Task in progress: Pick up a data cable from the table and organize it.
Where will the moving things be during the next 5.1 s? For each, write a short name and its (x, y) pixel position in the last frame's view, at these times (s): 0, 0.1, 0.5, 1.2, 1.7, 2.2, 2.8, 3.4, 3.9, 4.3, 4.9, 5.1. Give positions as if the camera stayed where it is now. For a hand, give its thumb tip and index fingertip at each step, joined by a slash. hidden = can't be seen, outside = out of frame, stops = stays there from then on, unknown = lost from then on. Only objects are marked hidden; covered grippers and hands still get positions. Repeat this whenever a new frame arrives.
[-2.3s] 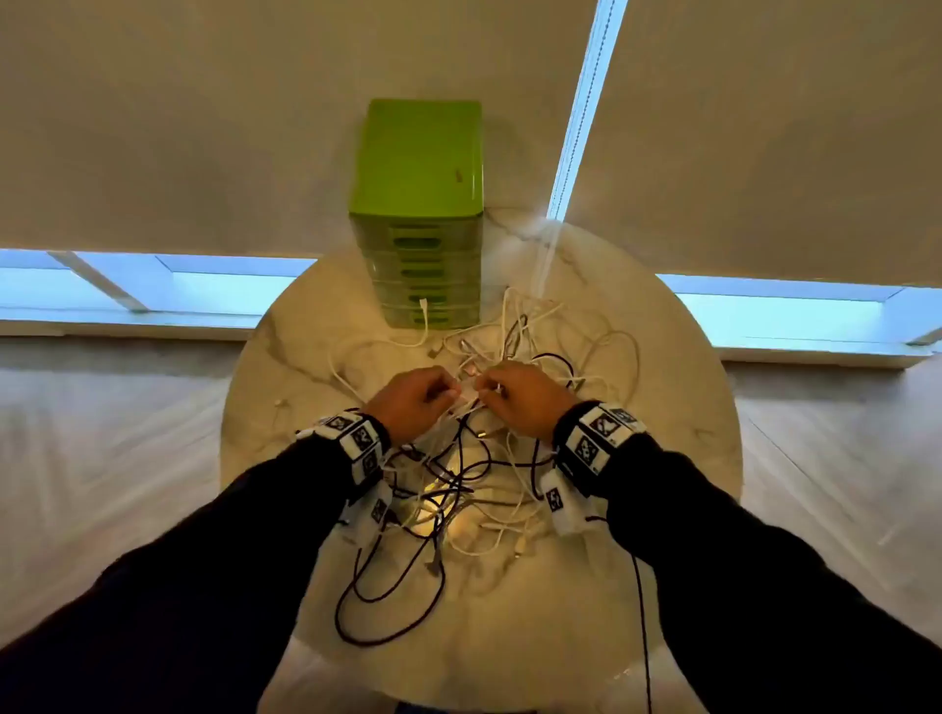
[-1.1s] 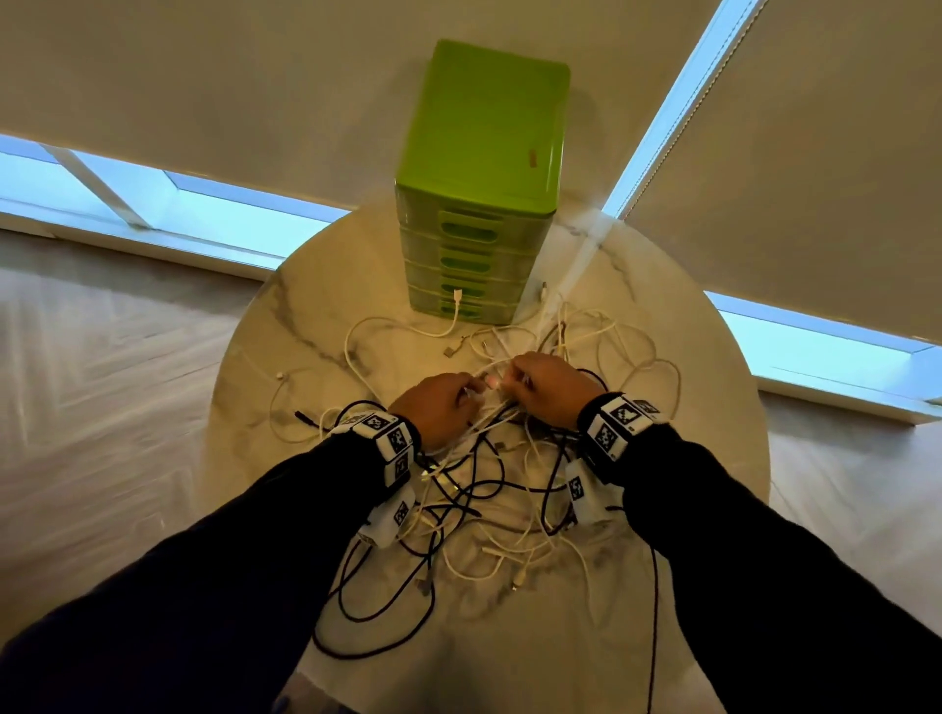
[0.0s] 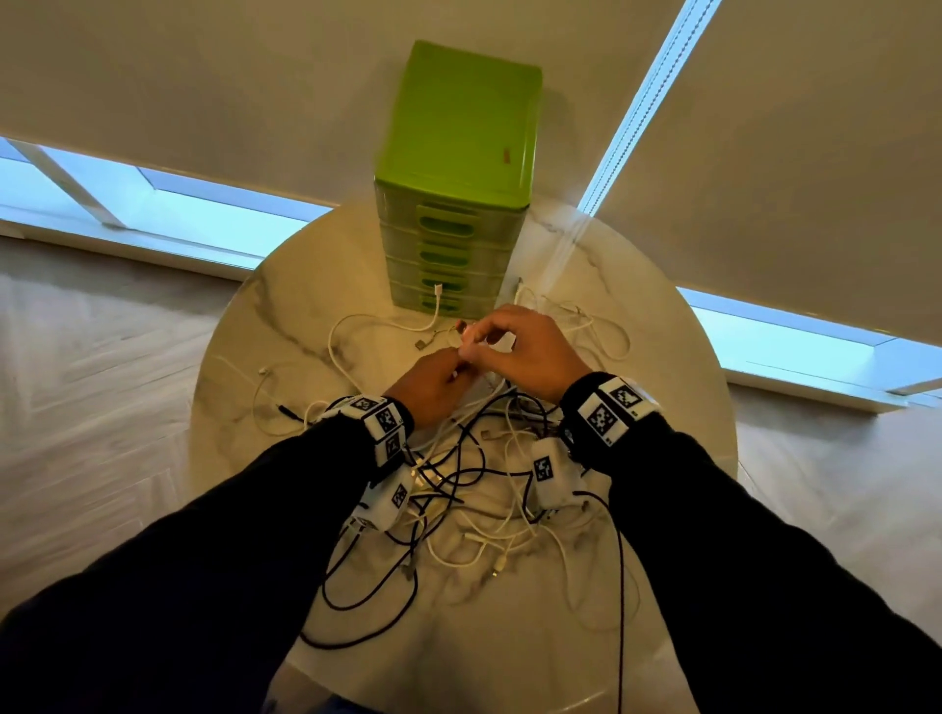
pink data cable: (468, 342) (464, 342) (440, 383) (443, 364) (415, 387) (435, 372) (433, 364) (615, 409) (689, 551) (702, 522) (630, 513) (672, 480)
white data cable: (346, 319) (346, 319) (346, 319) (367, 347) (394, 335) (399, 309) (345, 275) (403, 327) stops
left hand: (477, 366)/(488, 364) (465, 360)/(471, 378) (384, 314)/(391, 344) (421, 343)/(461, 356) (337, 293)/(355, 325) (421, 335)/(442, 346) (408, 317)/(404, 330) (635, 431)/(617, 439) (721, 522)/(714, 537) (701, 517)/(685, 541) (670, 456)/(667, 502) (621, 425)/(623, 468)
right hand: (464, 347)/(469, 340) (467, 339)/(473, 324) (486, 390)/(489, 406) (456, 394)/(456, 396) (517, 410)/(529, 428) (449, 400)/(449, 413) (506, 372)/(518, 400) (634, 457)/(614, 455) (729, 622)/(709, 617) (689, 585)/(674, 569) (611, 536)/(613, 548) (698, 520)/(684, 534)

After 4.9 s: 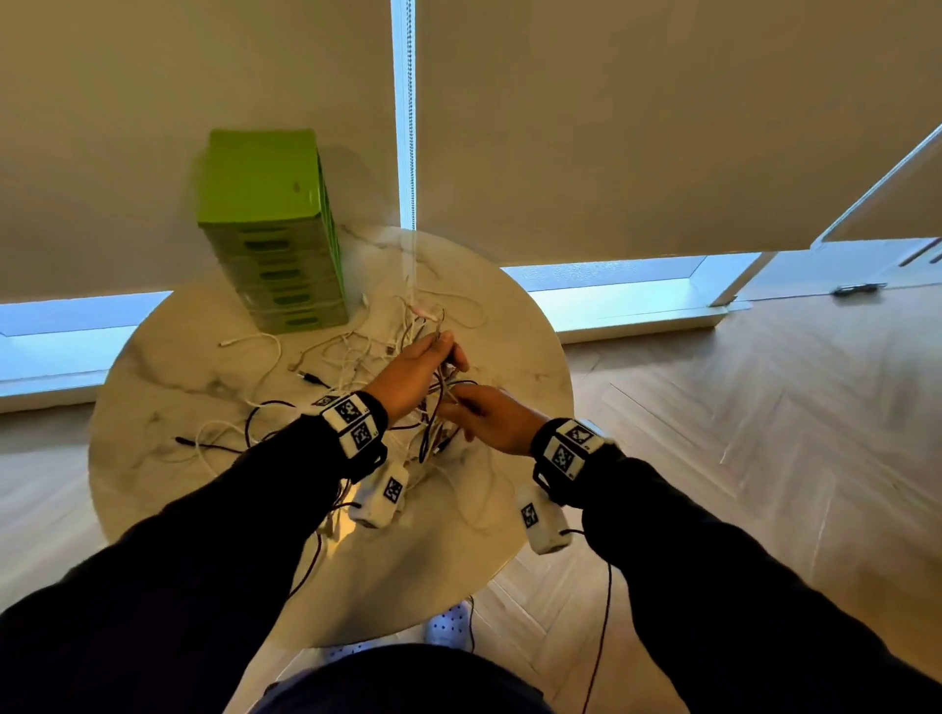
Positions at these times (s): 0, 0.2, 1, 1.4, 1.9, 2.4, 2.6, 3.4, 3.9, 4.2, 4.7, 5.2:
pink data cable: (446, 383) (470, 355) (423, 375) (409, 348) (391, 441) (380, 452) (391, 447) (397, 485) (386, 496) (393, 491) (403, 457) (390, 483)
grey braided data cable: hidden hidden hidden hidden hidden (398, 340) (402, 345) (413, 326) (406, 338) (410, 314) (347, 319) (325, 352)
left hand: (447, 329)/(463, 364) (412, 322)/(427, 352) (386, 305)/(405, 308) (326, 278)/(349, 283) (357, 346)/(361, 365) (352, 361)/(362, 370) (361, 358)/(370, 366) (407, 388)/(410, 396) (399, 393)/(401, 402) (374, 370)/(387, 391) (311, 322)/(351, 320) (292, 313)/(320, 329)
right hand: (443, 407)/(451, 418) (507, 382)/(506, 399) (431, 393)/(437, 407) (432, 356)/(439, 369) (406, 427)/(409, 437) (407, 341)/(397, 334) (405, 342)/(410, 341) (412, 334)/(422, 342) (415, 359)/(414, 356) (421, 291)/(402, 289) (354, 320)/(354, 323) (330, 359)/(343, 366)

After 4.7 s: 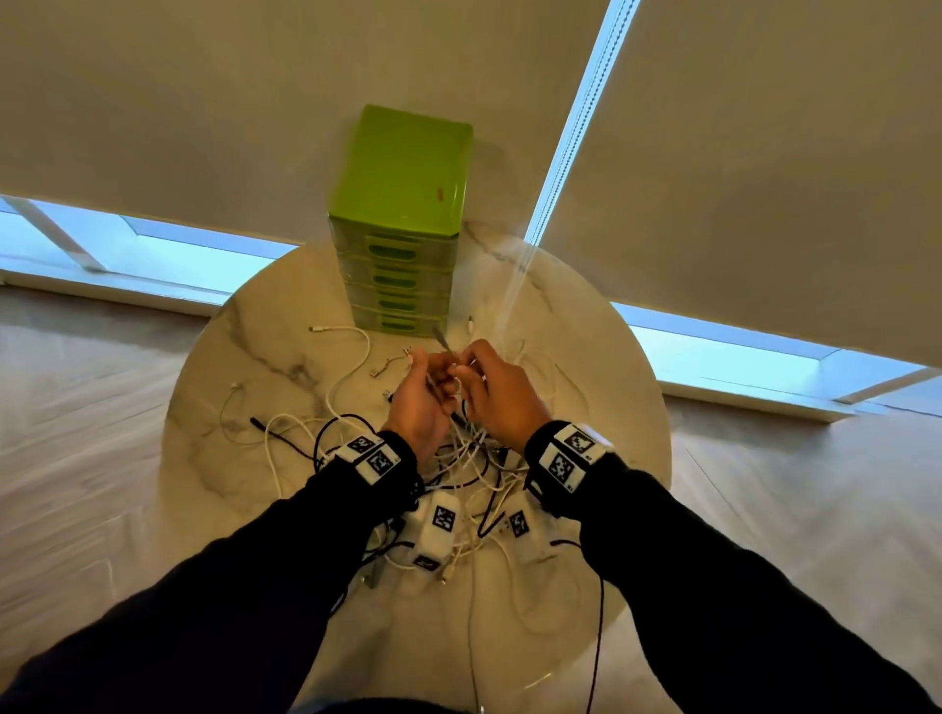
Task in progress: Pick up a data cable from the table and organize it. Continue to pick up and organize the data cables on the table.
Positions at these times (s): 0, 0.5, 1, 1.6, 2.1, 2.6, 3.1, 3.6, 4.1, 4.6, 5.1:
pink data cable: (471, 537) (451, 576) (379, 587) (357, 568) (264, 590) (356, 521) (234, 557) (409, 348) (342, 312) (412, 311) (493, 478)
grey braided data cable: (453, 361) (424, 402) (412, 416) (393, 388) (414, 376) (403, 385) (420, 364) (431, 374) (433, 374) (450, 366) (616, 408)
left hand: (415, 350)/(457, 360) (400, 346)/(425, 373) (335, 299)/(352, 339) (369, 326)/(389, 342) (337, 298)/(356, 331) (392, 336)/(408, 368) (307, 246)/(318, 273) (429, 337)/(443, 377) (361, 308)/(373, 322) (439, 324)/(433, 332) (556, 356)/(562, 375)
right hand: (462, 366)/(461, 370) (427, 416)/(438, 423) (456, 440)/(463, 465) (398, 411)/(405, 435) (474, 413)/(481, 434) (406, 401)/(409, 418) (489, 403)/(499, 429) (433, 388)/(436, 404) (478, 402)/(486, 418) (470, 390)/(462, 384) (640, 480)/(630, 492)

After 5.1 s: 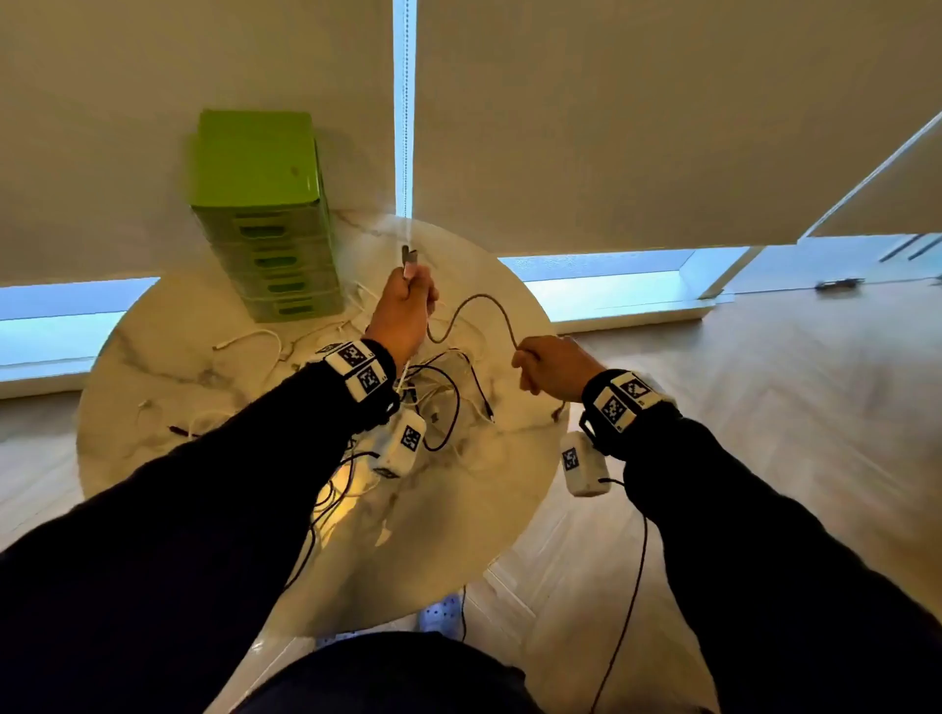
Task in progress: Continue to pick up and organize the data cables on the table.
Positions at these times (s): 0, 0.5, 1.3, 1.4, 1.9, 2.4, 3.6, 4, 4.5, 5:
pink data cable: (403, 383) (447, 404) (444, 491) (441, 488) (449, 467) (458, 448) (449, 464) (456, 464) (466, 430) (446, 460)
grey braided data cable: (483, 299) (477, 371) (429, 356) (446, 356) (474, 418) (432, 369) (467, 449) (473, 447) (481, 413) (456, 436)
black data cable: (449, 400) (449, 400) (449, 400) (449, 400) (449, 400) (449, 400) (449, 400) (452, 396) (445, 330) (419, 387)
left hand: (421, 267)/(432, 283) (488, 307)/(497, 331) (418, 284)/(430, 317) (411, 288)/(429, 324) (391, 285)/(401, 316) (393, 283)/(396, 314) (425, 323)/(427, 336) (432, 335)/(437, 344) (396, 283)/(410, 304) (366, 324)/(359, 331)
right hand: (521, 352)/(519, 368) (460, 397)/(457, 395) (439, 364)/(441, 381) (456, 358)/(458, 377) (473, 414)/(470, 413) (412, 373)/(441, 385) (489, 387)/(495, 394) (484, 400)/(495, 391) (442, 272)/(452, 279) (386, 353)/(398, 349)

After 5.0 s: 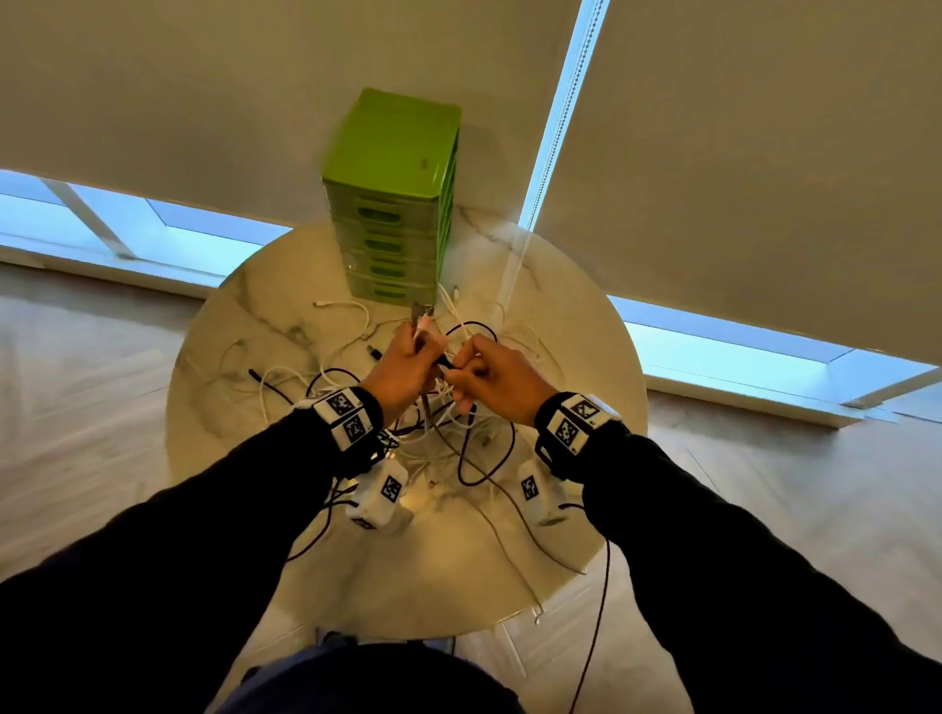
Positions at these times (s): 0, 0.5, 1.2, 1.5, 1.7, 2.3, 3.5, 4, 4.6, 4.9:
pink data cable: (474, 504) (446, 515) (430, 516) (407, 511) (368, 505) (375, 503) (331, 513) (268, 500) (292, 509) (266, 518)
grey braided data cable: (493, 483) (452, 469) (412, 429) (444, 455) (415, 476) (417, 499) (410, 504) (348, 504) (370, 523) (345, 528)
black data cable: (471, 420) (456, 389) (402, 370) (419, 382) (412, 397) (387, 359) (405, 349) (422, 344) (419, 343) (438, 349)
left hand: (442, 335)/(433, 341) (411, 312)/(406, 343) (376, 304)/(411, 321) (326, 261)/(356, 275) (307, 224)/(322, 249) (397, 301)/(399, 304) (376, 276)/(394, 295) (334, 235)/(352, 266) (373, 269)/(385, 275) (310, 239)/(322, 263)
right hand: (451, 372)/(464, 371) (454, 334)/(454, 346) (400, 383)/(406, 402) (435, 403)/(441, 420) (457, 396)/(463, 415) (377, 360)/(376, 358) (402, 360)/(406, 383) (457, 352)/(465, 381) (418, 358)/(426, 388) (472, 385)/(476, 413)

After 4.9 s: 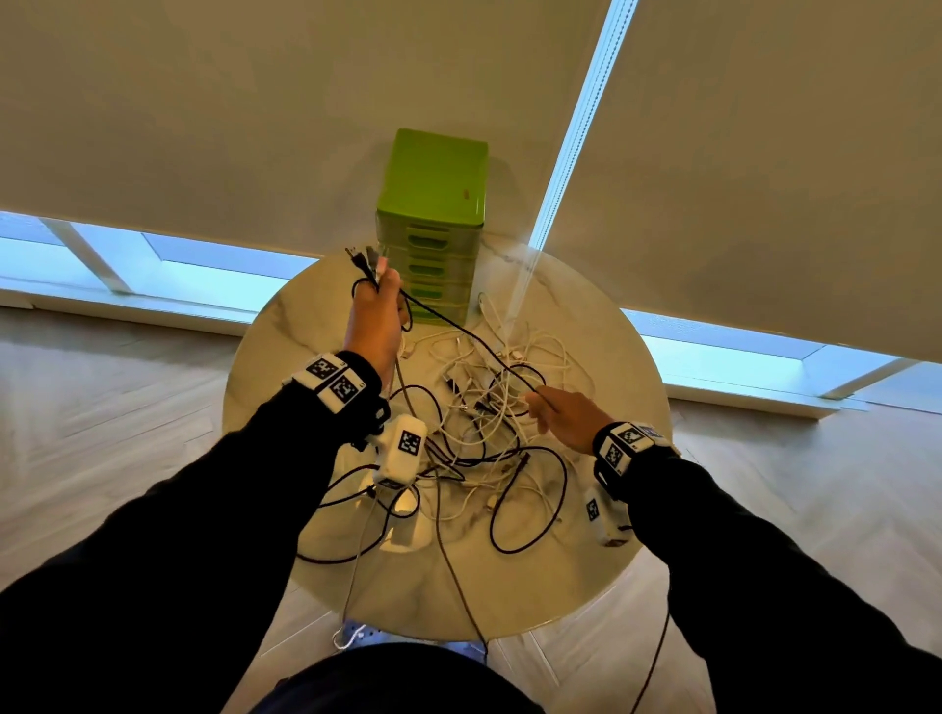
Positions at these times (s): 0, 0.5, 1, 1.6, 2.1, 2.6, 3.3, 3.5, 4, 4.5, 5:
pink data cable: (365, 527) (416, 551) (525, 586) (521, 589) (536, 588) (512, 570) (591, 527) (608, 404) (518, 444) (514, 433) (512, 460)
grey braided data cable: (439, 530) (457, 568) (502, 583) (488, 591) (501, 596) (478, 573) (572, 538) (607, 407) (518, 437) (528, 441) (543, 453)
black data cable: (500, 361) (569, 373) (657, 430) (641, 448) (612, 493) (609, 460) (590, 434) (606, 411) (518, 432) (532, 438) (531, 449)
left hand: (389, 266)/(401, 288) (496, 323)/(490, 341) (631, 377)/(633, 391) (622, 397)/(626, 427) (620, 377)/(628, 409) (597, 382)/(606, 416) (590, 351)/(597, 390) (560, 325)/(563, 353) (509, 294)/(516, 325) (460, 302)/(464, 328) (483, 320)/(481, 341)
right hand: (528, 393)/(532, 418) (573, 370)/(578, 347) (684, 469)/(675, 485) (616, 481)/(608, 506) (591, 484)/(605, 441) (643, 462)/(649, 480) (572, 440)/(573, 464) (624, 420)/(637, 440) (509, 518)/(516, 467) (536, 402)/(530, 431) (546, 332)/(547, 328)

